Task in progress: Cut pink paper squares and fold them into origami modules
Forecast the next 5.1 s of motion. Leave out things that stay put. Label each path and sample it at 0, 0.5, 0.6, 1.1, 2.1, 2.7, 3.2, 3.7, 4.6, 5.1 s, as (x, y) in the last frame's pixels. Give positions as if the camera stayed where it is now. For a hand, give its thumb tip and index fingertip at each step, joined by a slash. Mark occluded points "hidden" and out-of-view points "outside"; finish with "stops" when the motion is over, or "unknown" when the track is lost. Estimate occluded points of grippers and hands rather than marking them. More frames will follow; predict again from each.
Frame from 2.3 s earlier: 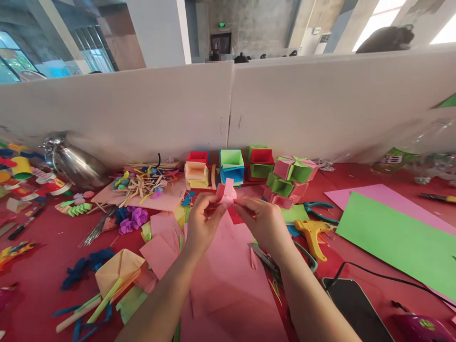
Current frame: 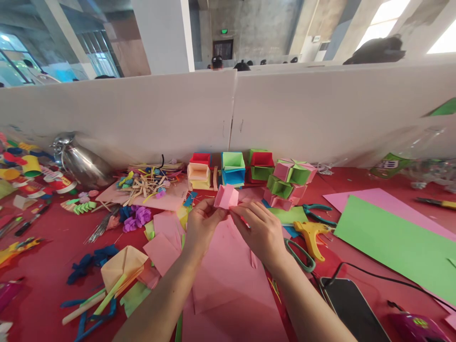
folded pink paper module: (226, 198) (224, 197) (226, 198) (240, 224) (234, 214) (234, 216) (231, 218) (234, 222) (230, 217) (235, 221)
left hand: (228, 206)/(226, 202) (226, 207)/(229, 209) (229, 208)/(230, 208) (232, 223)/(231, 225) (227, 214)/(230, 217) (229, 219)/(225, 211) (227, 217)/(228, 215) (229, 222)/(234, 224) (227, 218)/(228, 221) (231, 221)/(234, 222)
right hand: (236, 211)/(230, 213) (234, 210)/(230, 213) (235, 210)/(231, 215) (239, 215)/(236, 209) (242, 212)/(243, 215) (241, 220)/(238, 216) (239, 220)/(236, 220) (241, 222)/(236, 223) (240, 221)/(235, 221) (244, 218)/(238, 223)

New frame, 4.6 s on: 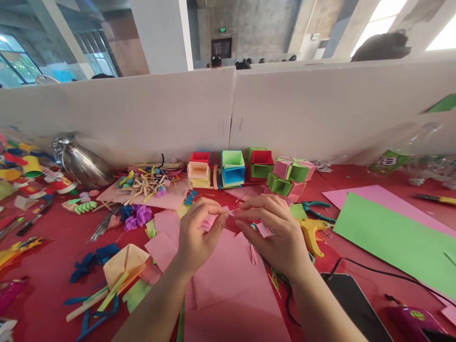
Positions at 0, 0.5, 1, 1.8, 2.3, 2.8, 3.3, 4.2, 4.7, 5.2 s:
folded pink paper module: (230, 214) (235, 217) (233, 217) (236, 209) (233, 216) (237, 220) (239, 219) (240, 222) (239, 220) (238, 219)
left hand: (227, 215)/(228, 217) (231, 217)/(234, 219) (230, 216)/(232, 218) (229, 219)/(236, 219) (228, 217)/(233, 217) (227, 213)/(229, 216) (223, 214)/(225, 207) (229, 215)/(227, 216) (233, 218)/(238, 212) (232, 217)/(235, 205)
right hand: (240, 217)/(235, 217) (244, 214)/(239, 219) (241, 215)/(237, 217) (241, 213)/(237, 217) (239, 216)/(236, 218) (242, 219)/(236, 210) (243, 224)/(240, 199) (247, 212)/(246, 206) (246, 218)/(239, 207) (248, 215)/(242, 212)

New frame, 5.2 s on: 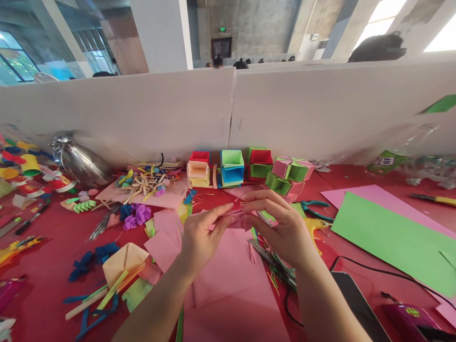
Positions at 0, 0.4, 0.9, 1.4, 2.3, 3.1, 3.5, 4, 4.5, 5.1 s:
folded pink paper module: (237, 218) (237, 217) (238, 217) (239, 217) (243, 220) (246, 224) (243, 226) (238, 214) (236, 220) (236, 216)
left hand: (232, 215)/(234, 204) (232, 217)/(237, 207) (234, 217)/(237, 214) (227, 213)/(228, 214) (235, 218)/(237, 226) (232, 221)/(234, 225) (231, 221)/(234, 224) (233, 217)/(230, 211) (231, 216)/(231, 207) (231, 216)/(234, 202)
right hand: (247, 213)/(241, 211) (249, 211)/(242, 212) (247, 212)/(241, 216) (241, 210)/(239, 211) (243, 209)/(243, 211) (252, 208)/(252, 210) (248, 212)/(248, 216) (244, 210)/(238, 210) (240, 213)/(238, 211) (245, 209)/(238, 201)

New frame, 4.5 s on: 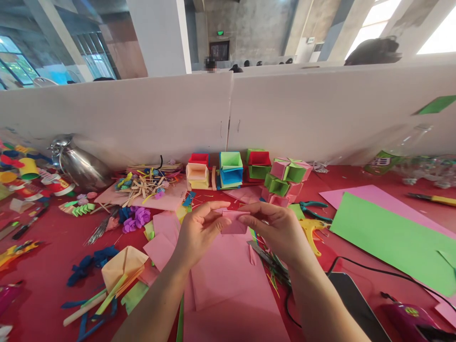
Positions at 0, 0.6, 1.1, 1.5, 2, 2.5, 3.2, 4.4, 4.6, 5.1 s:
folded pink paper module: (234, 221) (235, 218) (236, 221) (231, 224) (230, 230) (230, 226) (234, 224) (233, 221) (232, 218) (226, 218)
left hand: (229, 218)/(229, 209) (229, 218)/(233, 204) (227, 220)/(234, 205) (226, 215)/(230, 211) (224, 215)/(230, 219) (229, 215)/(230, 217) (232, 220)/(235, 221) (227, 213)/(229, 214) stops
right hand: (239, 215)/(236, 213) (243, 211)/(236, 203) (246, 208)/(235, 203) (239, 217)/(230, 215) (240, 219)/(231, 221) (238, 220)/(230, 219) (239, 219)/(236, 229) (239, 213)/(235, 217) (241, 212)/(239, 219) (236, 211)/(233, 218)

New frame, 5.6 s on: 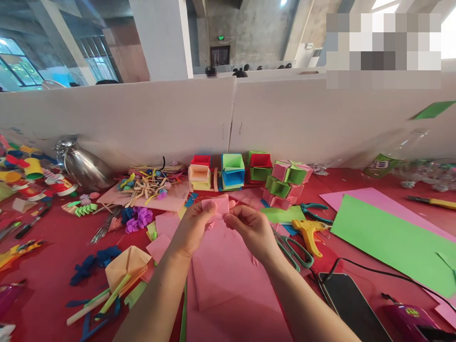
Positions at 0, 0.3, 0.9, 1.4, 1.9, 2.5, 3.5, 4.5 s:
folded pink paper module: (217, 206) (190, 195) (218, 204) (218, 204) (226, 223) (229, 227) (238, 222) (244, 210)
folded pink paper module: hidden (207, 222) (225, 203) (220, 208) (226, 224) (229, 229) (238, 224) (244, 212)
left hand: (216, 200)/(224, 199) (187, 187)/(187, 174) (210, 195)/(211, 184) (215, 200)/(221, 188) (239, 226)/(239, 198) (242, 240)/(241, 197) (240, 223)/(239, 226) (234, 218)/(239, 216)
right hand: (226, 211)/(226, 220) (210, 222)/(205, 217) (237, 210)/(231, 203) (222, 222)/(216, 218) (243, 220)/(232, 212) (245, 218)/(239, 225) (246, 215)/(241, 216) (259, 202)/(255, 207)

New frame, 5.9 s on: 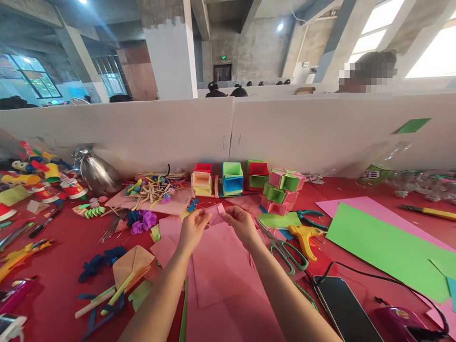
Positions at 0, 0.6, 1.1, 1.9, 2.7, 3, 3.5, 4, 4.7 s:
folded pink paper module: (215, 214) (227, 219) (224, 215) (219, 217) (228, 271) (231, 270) (231, 276) (231, 281) (233, 282)
folded pink paper module: (215, 215) (227, 220) (224, 216) (217, 223) hidden hidden (204, 248) stops
left hand: (211, 213)/(210, 212) (220, 214)/(223, 215) (229, 220)/(216, 200) (212, 220)/(218, 201) (216, 250)/(218, 234) (225, 288)/(232, 262) (224, 283)/(227, 279) (223, 279)/(223, 284) (228, 283)/(228, 285)
right hand: (222, 211)/(222, 213) (233, 219)/(235, 222) (232, 219)/(232, 218) (228, 231)/(223, 227) (242, 274)/(235, 279) (242, 279)/(234, 269) (241, 275)/(236, 276) (239, 275)/(239, 282) (240, 281)/(236, 279)

